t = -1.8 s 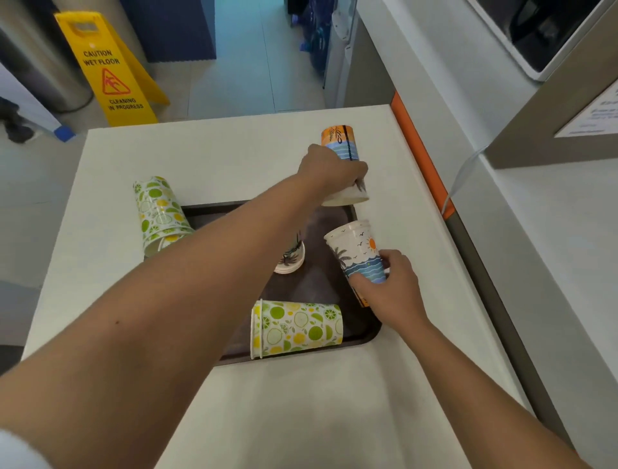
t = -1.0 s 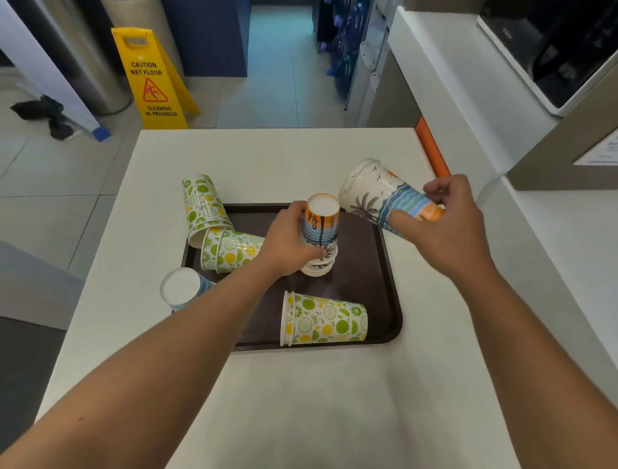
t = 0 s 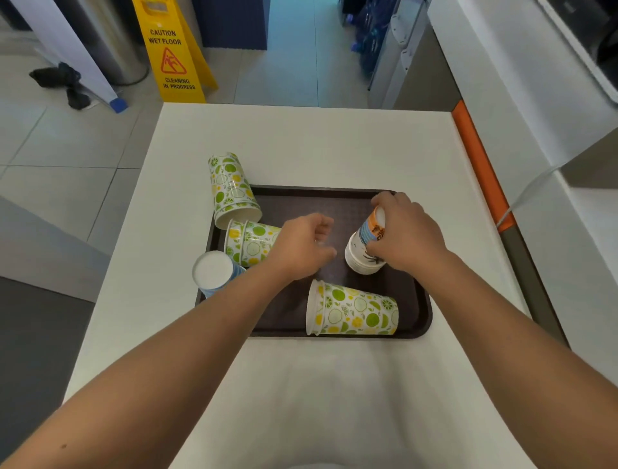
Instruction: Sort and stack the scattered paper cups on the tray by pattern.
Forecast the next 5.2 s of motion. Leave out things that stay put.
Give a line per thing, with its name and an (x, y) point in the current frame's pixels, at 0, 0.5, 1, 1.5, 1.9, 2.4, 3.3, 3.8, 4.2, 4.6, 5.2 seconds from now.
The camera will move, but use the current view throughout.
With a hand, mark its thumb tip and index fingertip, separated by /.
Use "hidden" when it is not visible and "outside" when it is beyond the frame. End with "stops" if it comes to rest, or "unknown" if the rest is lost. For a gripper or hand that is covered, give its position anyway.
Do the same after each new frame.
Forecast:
citrus-print paper cup: (351, 310) (344, 309) (362, 294) (342, 288) (339, 277) (337, 280) hidden hidden hidden hidden hidden
citrus-print paper cup: (261, 244) (280, 251) (315, 226) (295, 221) (304, 223) (333, 198) (344, 278) (344, 278) (344, 278) (344, 278) hidden
citrus-print paper cup: (235, 242) (238, 239) (257, 257) (279, 277) (286, 283) (291, 290) (290, 269) (285, 259) (282, 259) (287, 242) (328, 199)
citrus-print paper cup: (234, 191) (234, 191) (234, 191) (234, 191) (234, 191) (234, 191) (234, 191) (233, 190) (250, 168) (379, 191) (337, 279)
left hand: (335, 250)/(329, 219) (280, 264)/(292, 226) (317, 246)/(307, 201) (309, 229)/(284, 202) (319, 239)/(290, 198) (350, 230)/(311, 176) (299, 274)/(283, 234) (302, 267)/(275, 224) (307, 268)/(265, 230) (311, 245)/(272, 212) (353, 206)/(288, 152)
right hand: (368, 247)/(374, 203) (361, 325)/(352, 281) (368, 328)/(377, 276) (338, 298)/(341, 240) (335, 303)/(358, 252) (356, 288)/(373, 250) (297, 212)/(309, 179) (208, 192)/(238, 190) (236, 173)/(253, 175) (355, 229)/(391, 190) (329, 314)/(353, 265)

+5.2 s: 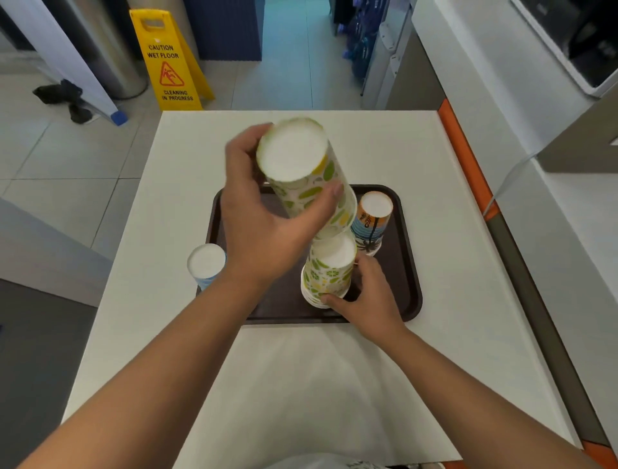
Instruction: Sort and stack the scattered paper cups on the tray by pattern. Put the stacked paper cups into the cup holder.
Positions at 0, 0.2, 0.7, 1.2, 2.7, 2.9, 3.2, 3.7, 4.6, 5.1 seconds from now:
palm-print paper cup: (371, 220) (371, 220) (371, 220) (371, 220) (367, 222) (367, 222) (372, 225) (507, 218) outside outside
citrus-print paper cup: (307, 177) (323, 226) (331, 261) (308, 258) (320, 221) (320, 219) (316, 221) (386, 183) outside outside
citrus-print paper cup: (329, 268) (326, 289) hidden hidden hidden hidden hidden hidden hidden hidden
left hand: (332, 186)/(272, 139) (347, 231)/(304, 181) (351, 280)/(323, 222) (324, 271)/(297, 224) (346, 246)/(312, 219) (344, 243)/(313, 221) (341, 244)/(312, 223) (420, 221)/(385, 187) outside outside
right hand: (321, 298)/(342, 252) (321, 301)/(338, 260) (330, 301)/(356, 249) (346, 281)/(357, 250) (345, 246)/(365, 221) (346, 244)/(366, 221) (351, 247)/(372, 222) (450, 235)/(491, 213) outside outside

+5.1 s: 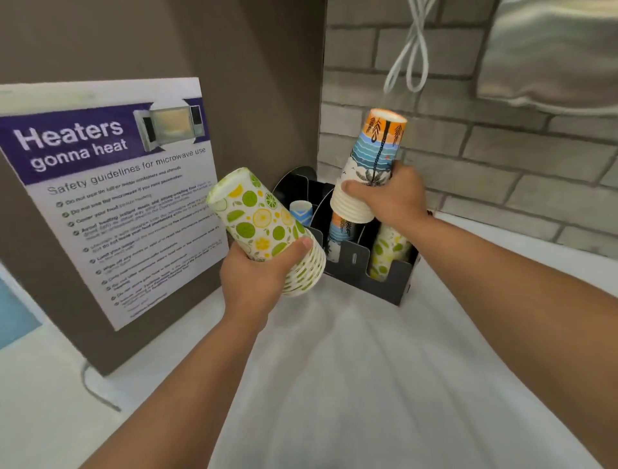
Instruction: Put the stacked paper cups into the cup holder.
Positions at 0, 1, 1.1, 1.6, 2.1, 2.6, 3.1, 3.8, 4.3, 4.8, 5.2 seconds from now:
palm-print paper cup: (370, 164) (341, 211) (342, 214) (343, 217) stops
citrus-print paper cup: (266, 229) (265, 223) (265, 222) (343, 166) (401, 183) (405, 205) (405, 217) (400, 229) (400, 235) stops
left hand: (308, 239)/(270, 228) (300, 232)/(273, 223) (302, 231)/(275, 221) (386, 183)/(349, 173) (434, 205)/(396, 187) (433, 223)/(393, 202) (425, 229)/(387, 207) (407, 236)/(373, 214) (178, 414)/(138, 389) unknown
right hand: (344, 183)/(361, 167) (320, 222)/(362, 211) (322, 215)/(364, 206) (379, 259)/(431, 208) (391, 265)/(420, 226) (394, 265)/(429, 225) (394, 265)/(421, 229) (390, 270)/(424, 234) outside/(244, 370) unknown

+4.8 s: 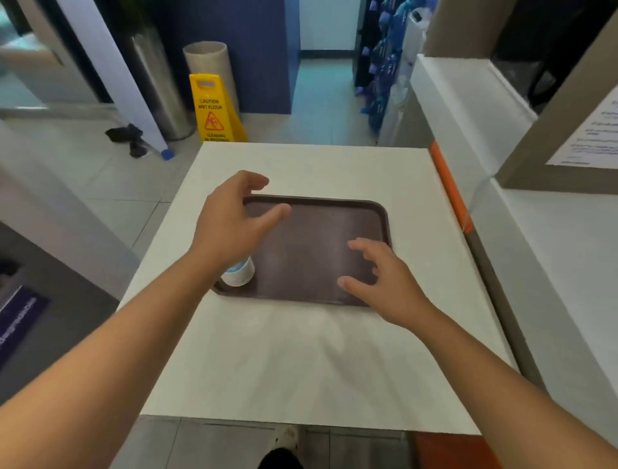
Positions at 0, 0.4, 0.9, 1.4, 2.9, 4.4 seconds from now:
blue zigzag paper cup stack: (238, 271) (238, 271) (259, 250) (298, 254) outside outside
left hand: (288, 205)/(269, 182) (235, 253)/(196, 217) (262, 256)/(250, 231) (291, 271)/(284, 235) outside outside
right hand: (339, 278)/(346, 242) (255, 270)/(264, 233) (260, 263)/(271, 233) (271, 261)/(290, 236) outside outside

